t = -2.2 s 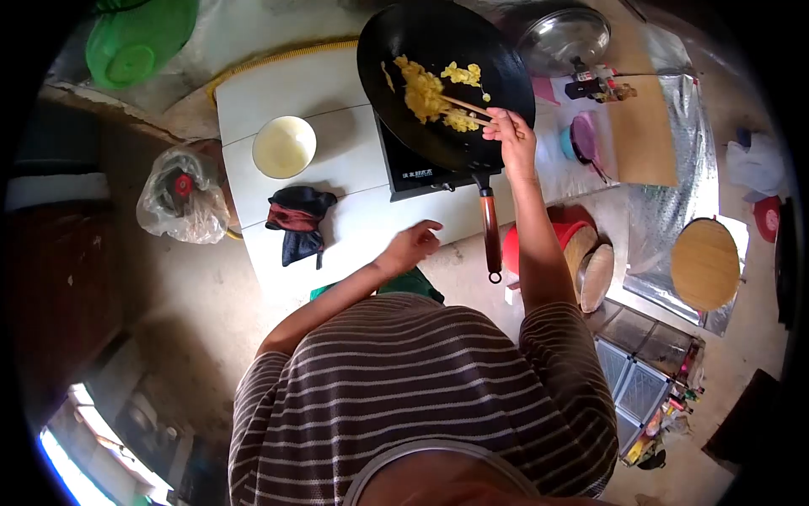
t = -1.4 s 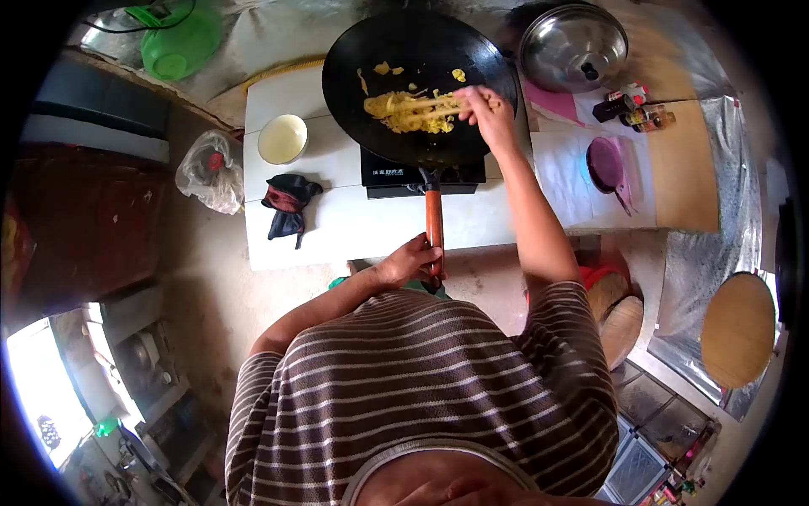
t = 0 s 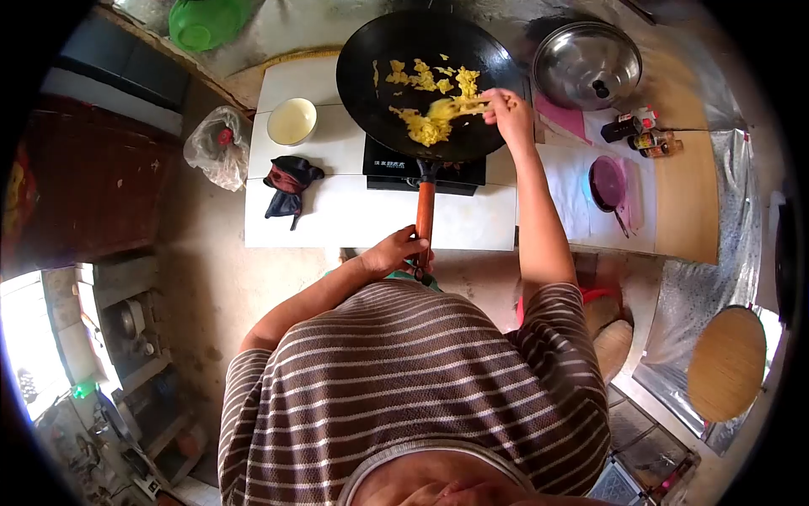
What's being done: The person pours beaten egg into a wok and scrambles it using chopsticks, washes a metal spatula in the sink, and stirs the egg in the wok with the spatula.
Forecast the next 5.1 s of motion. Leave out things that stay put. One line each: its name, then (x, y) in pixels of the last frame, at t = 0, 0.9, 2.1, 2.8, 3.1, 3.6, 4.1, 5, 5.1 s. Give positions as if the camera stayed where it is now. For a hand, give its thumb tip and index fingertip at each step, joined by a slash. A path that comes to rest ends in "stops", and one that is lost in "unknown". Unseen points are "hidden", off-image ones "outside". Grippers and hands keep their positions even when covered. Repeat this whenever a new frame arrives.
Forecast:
wooden chopstick: (470, 101) (445, 100) (468, 99) (505, 95) (460, 100) (466, 106) (472, 113) (493, 133) (509, 118)
wooden chopstick: (470, 111) (445, 113) (468, 110) (505, 106) (461, 111) (467, 117) (473, 125) (489, 143) (505, 128)
left hand: (427, 239)/(431, 237) (423, 240)/(427, 239) (420, 238)/(422, 239) (418, 238)/(421, 239) (420, 240)/(422, 240) (418, 238)/(421, 239) (402, 211)/(413, 228) (428, 195)/(416, 196) (425, 199)/(416, 198)
right hand: (483, 90)/(477, 92) (475, 92)/(467, 94) (485, 92)/(477, 96) (523, 98)/(513, 96) (488, 100)/(477, 102) (476, 83)/(471, 83) (506, 115)/(498, 115) (526, 153)/(517, 148) (537, 140)/(529, 136)

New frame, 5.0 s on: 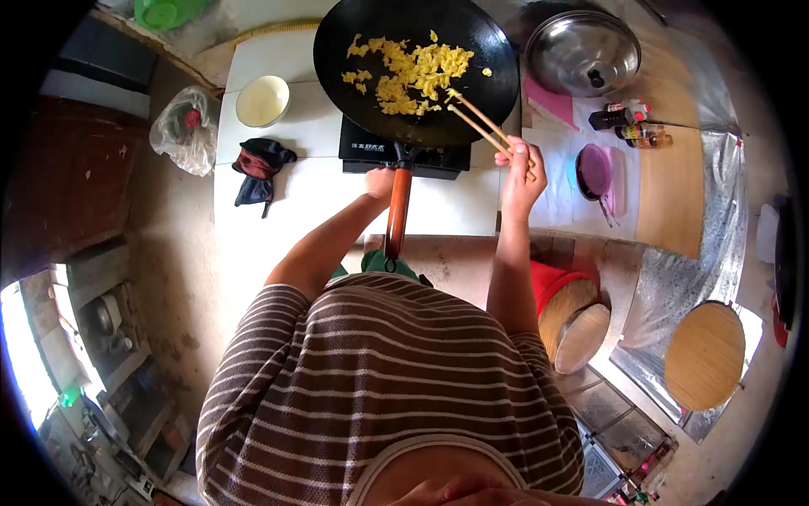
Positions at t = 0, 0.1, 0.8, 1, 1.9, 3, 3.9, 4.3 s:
wooden chopstick: (487, 121) (506, 106) (474, 58) (423, 63) (458, 78) (488, 77) (495, 68) (447, 69)
wooden chopstick: (482, 132) (501, 116) (472, 70) (423, 73) (453, 84) (484, 86) (492, 76) (447, 77)
left hand: (409, 180)/(395, 180) (405, 184)/(395, 182) (404, 205)/(404, 210) stops
right hand: (522, 145)/(512, 139) (535, 133)/(526, 127) (487, 68)/(479, 67) (451, 62)/(440, 64) (464, 76)/(458, 80) (505, 77)/(496, 79) (540, 72)/(527, 77) (488, 69)/(474, 72)

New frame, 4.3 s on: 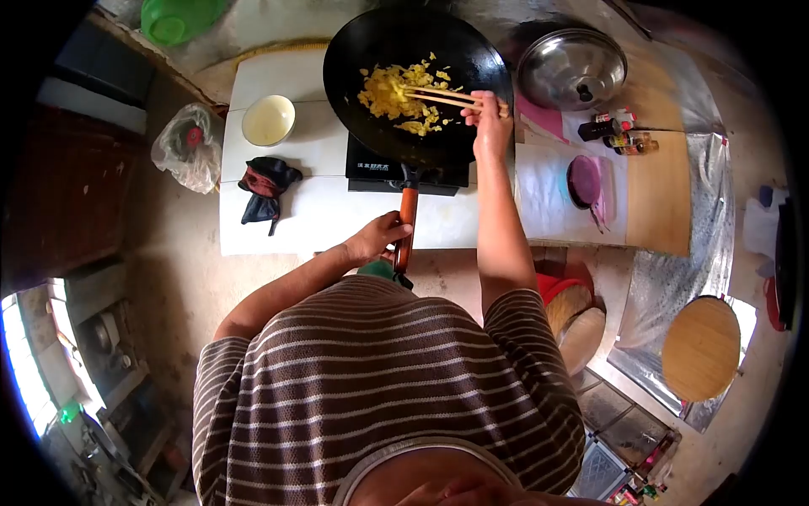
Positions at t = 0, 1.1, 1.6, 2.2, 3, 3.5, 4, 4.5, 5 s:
wooden chopstick: (450, 94) (454, 95) (492, 97) (428, 141) (407, 144) (397, 129) (393, 121) (386, 121) (407, 137)
wooden chopstick: (450, 101) (454, 102) (490, 107) (437, 147) (462, 158) (463, 152) (468, 152) (462, 152) (462, 157)
left hand: (412, 224)/(410, 227) (412, 225)/(410, 228) (407, 226)/(403, 226) (428, 163)/(446, 171) (363, 167)/(369, 149) (350, 156)/(366, 133) (343, 155)/(358, 130) (337, 156)/(353, 130) (357, 165)/(376, 141)
right hand: (488, 94)/(475, 96) (489, 92)/(477, 96) (534, 105)/(520, 106) (435, 168)/(443, 160) (484, 182)/(479, 174) (494, 189)/(485, 179) (487, 195)/(482, 185) (483, 196)/(480, 187) (489, 193)/(483, 184)

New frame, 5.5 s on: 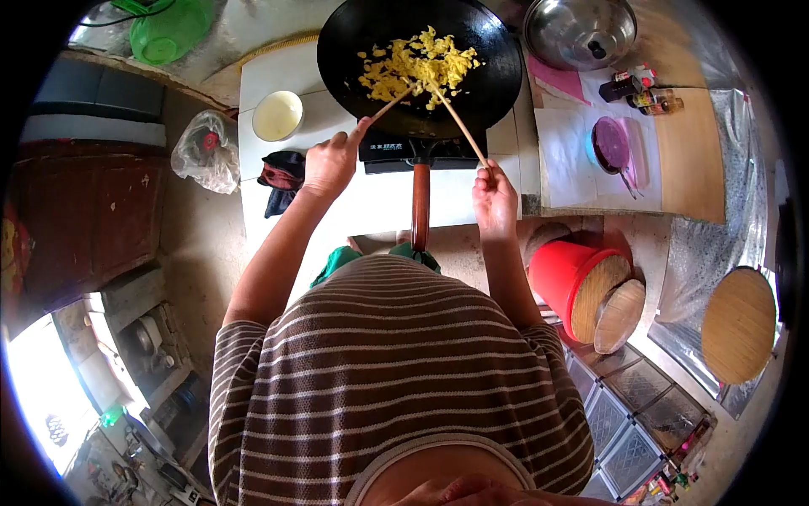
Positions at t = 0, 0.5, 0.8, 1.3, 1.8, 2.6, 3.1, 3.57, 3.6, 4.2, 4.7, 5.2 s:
wooden chopstick: (388, 108) (385, 103) (382, 104) (356, 106) (272, 137) (274, 114) (277, 120) (277, 120) (277, 120) hidden hidden hidden
wooden chopstick: (460, 123) (463, 118) (451, 117) (454, 101) (292, 130) (279, 112) (283, 119) (283, 119) (283, 119) hidden hidden hidden
left hand: (351, 145)/(366, 117) (353, 147)/(355, 135) (349, 151)/(350, 144) (329, 157)/(326, 149) (278, 166)/(282, 168) (281, 151)/(278, 139) (274, 185)/(281, 175) (308, 226)/(318, 216) (310, 229)/(320, 219) (283, 310)/(284, 297) (224, 422)/(223, 417) (204, 446)/(205, 443)
right hand: (497, 170)/(490, 161) (481, 165)/(470, 149) (467, 157)/(466, 140) (466, 151)/(466, 131) (308, 158)/(303, 160) (286, 144)/(291, 127) (279, 107)/(276, 98) unknown

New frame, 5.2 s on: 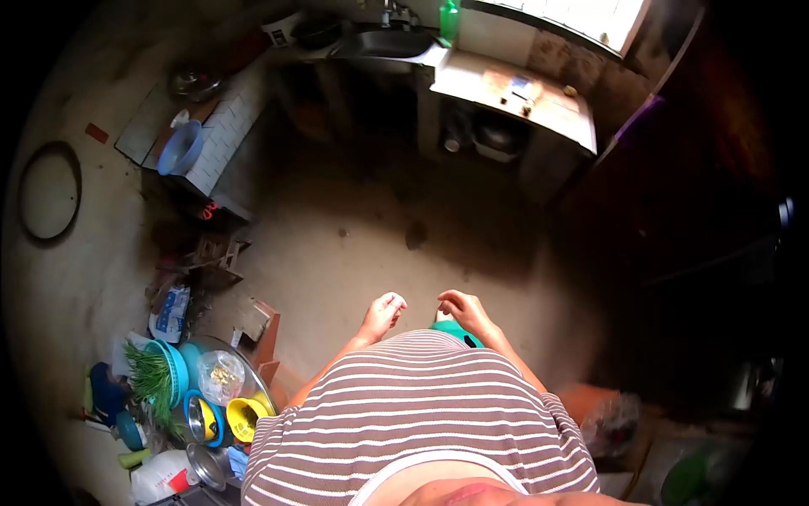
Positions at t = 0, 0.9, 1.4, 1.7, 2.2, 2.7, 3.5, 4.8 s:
metal spatula: hidden hidden outside outside outside outside (362, 64) (452, 420)
left hand: (402, 298)/(406, 306) (321, 93)/(323, 95) (315, 54)/(318, 55) (315, 43)/(317, 44) (309, 34)/(312, 35) (319, 30)/(321, 30) (360, 56)/(355, 63) (455, 421)/(450, 412)
right hand: (445, 301)/(441, 298) (339, 80)/(337, 81) outside outside outside outside (355, 51)/(355, 46) (437, 420)/(439, 422)

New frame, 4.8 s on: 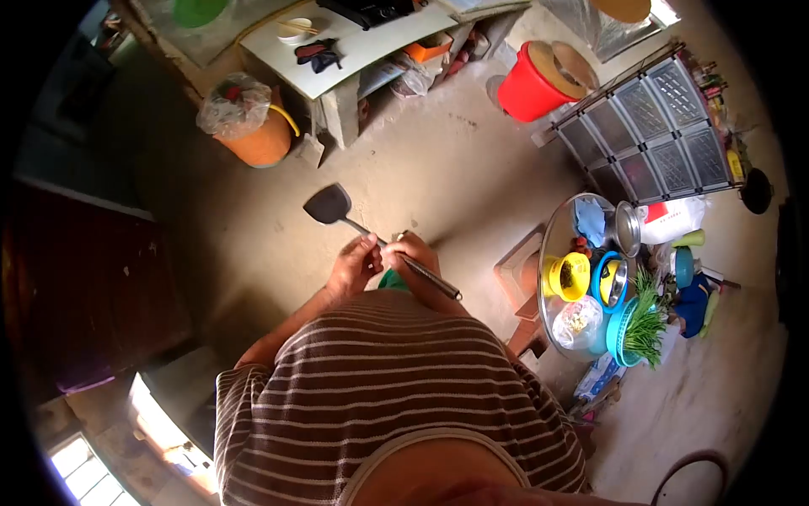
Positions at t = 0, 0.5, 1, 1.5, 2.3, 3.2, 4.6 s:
metal spatula: (374, 238) (454, 61) outside outside outside outside outside
left hand: (371, 237)/(373, 248) (451, 55)/(449, 62) outside outside outside stops
right hand: (389, 258)/(388, 253) (482, 56)/(482, 60) outside outside outside outside outside

